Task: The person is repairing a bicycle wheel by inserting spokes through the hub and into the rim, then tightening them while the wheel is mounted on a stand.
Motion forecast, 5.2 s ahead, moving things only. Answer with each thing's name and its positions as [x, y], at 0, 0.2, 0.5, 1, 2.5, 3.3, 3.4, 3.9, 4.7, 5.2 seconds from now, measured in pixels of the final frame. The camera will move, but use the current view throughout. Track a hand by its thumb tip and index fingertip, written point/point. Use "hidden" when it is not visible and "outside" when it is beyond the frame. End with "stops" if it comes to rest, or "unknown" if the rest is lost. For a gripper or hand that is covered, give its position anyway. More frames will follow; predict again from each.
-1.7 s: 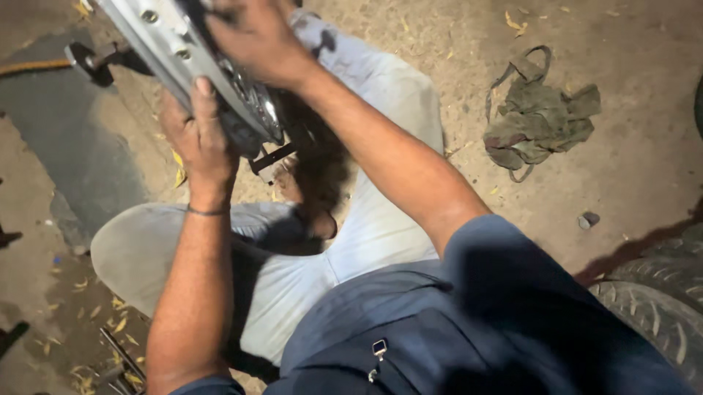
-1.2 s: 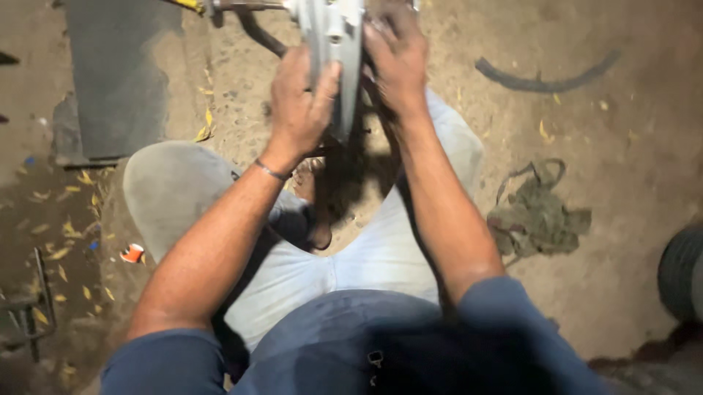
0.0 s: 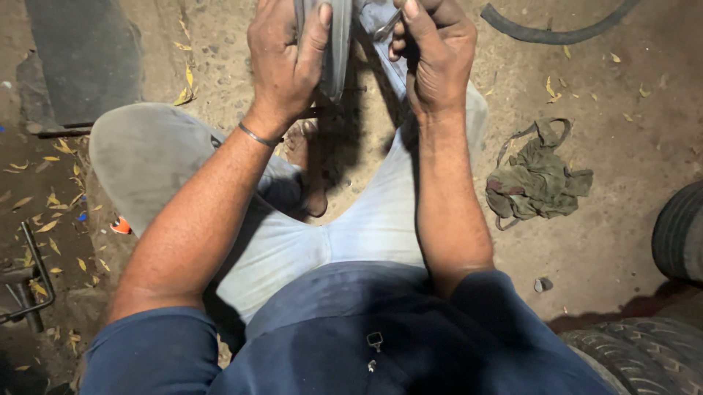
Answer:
silver spoked wheel: [333, 27] [336, 29] [336, 29] [343, 40] outside outside outside outside outside outside
small metal spoke wrench: [388, 26] [389, 24] [386, 26] [384, 40] outside [357, 49] [365, 34] [344, 53] outside [362, 22]
left hand: [323, 11]/[314, 10] [326, 14]/[320, 6] [326, 17]/[319, 8] [328, 18]/[319, 19] [329, 9]/[327, 1] [324, 9]/[323, 17] [321, 8]/[322, 16] [318, 20]/[313, 10] [323, 13]/[326, 19] [330, 9]/[326, 22]
right hand: [412, 5]/[405, 9] [411, 6]/[404, 5] [403, 7]/[398, 7] [400, 20]/[394, 21] outside [368, 42]/[363, 54] [360, 45]/[357, 52] [356, 39]/[348, 51] outside/[339, 7] [355, 32]/[350, 46]

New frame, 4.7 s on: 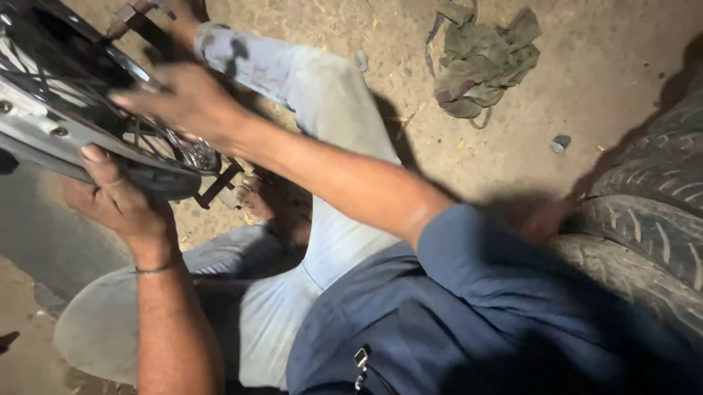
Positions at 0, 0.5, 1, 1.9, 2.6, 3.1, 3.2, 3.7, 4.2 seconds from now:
silver spoked wheel: [82, 93] [44, 74] [40, 71] [8, 50] [47, 65] [50, 77] [58, 66] [64, 83] [76, 77]
small metal spoke wrench: [143, 87] [154, 108] [152, 126] [97, 39] [152, 85] [96, 57] [82, 50] [4, 11] hidden
left hand: [89, 151]/[113, 139] [88, 144]/[114, 142] [93, 143]/[109, 134] [84, 144]/[87, 134] [84, 147]/[103, 131] [89, 141]/[111, 136] [88, 145]/[107, 133] [89, 144]/[95, 130] [88, 143]/[103, 123]
right hand: [118, 97]/[136, 106] [152, 123]/[168, 130] [152, 111]/[163, 124] [101, 72]/[107, 75] [149, 99]/[143, 94] [24, 41]/outside [115, 82]/[103, 67] [30, 38]/outside [91, 56]/[70, 16]

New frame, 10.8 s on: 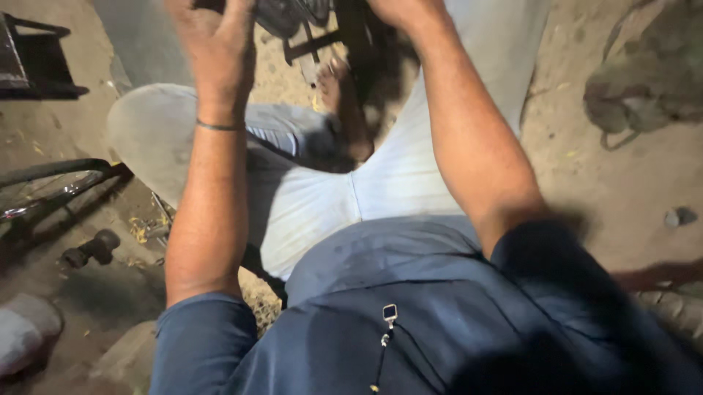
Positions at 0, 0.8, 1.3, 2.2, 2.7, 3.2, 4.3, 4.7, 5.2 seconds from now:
silver spoked wheel: [288, 11] outside outside outside outside hidden outside outside outside
right hand: outside/[360, 2] outside outside outside outside outside outside outside outside

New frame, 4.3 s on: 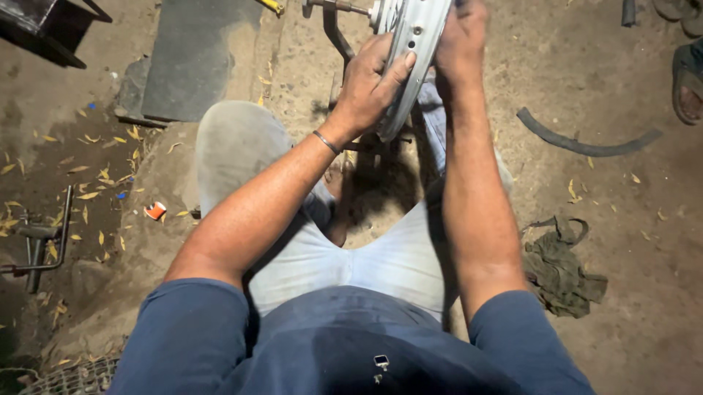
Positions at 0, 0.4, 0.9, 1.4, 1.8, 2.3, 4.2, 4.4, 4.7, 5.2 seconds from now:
silver spoked wheel: [412, 38] [418, 41] [412, 36] [424, 29] [417, 21] [422, 27] hidden hidden hidden [376, 127]
right hand: [454, 9]/[445, 16] [444, 80]/[429, 86] [438, 91]/[429, 90] [453, 54]/[442, 60] [448, 19]/[435, 14] [452, 48]/[437, 51] [459, 133]/[453, 138] [455, 136]/[448, 144] [446, 137]/[443, 140] [431, 129]/[433, 126]

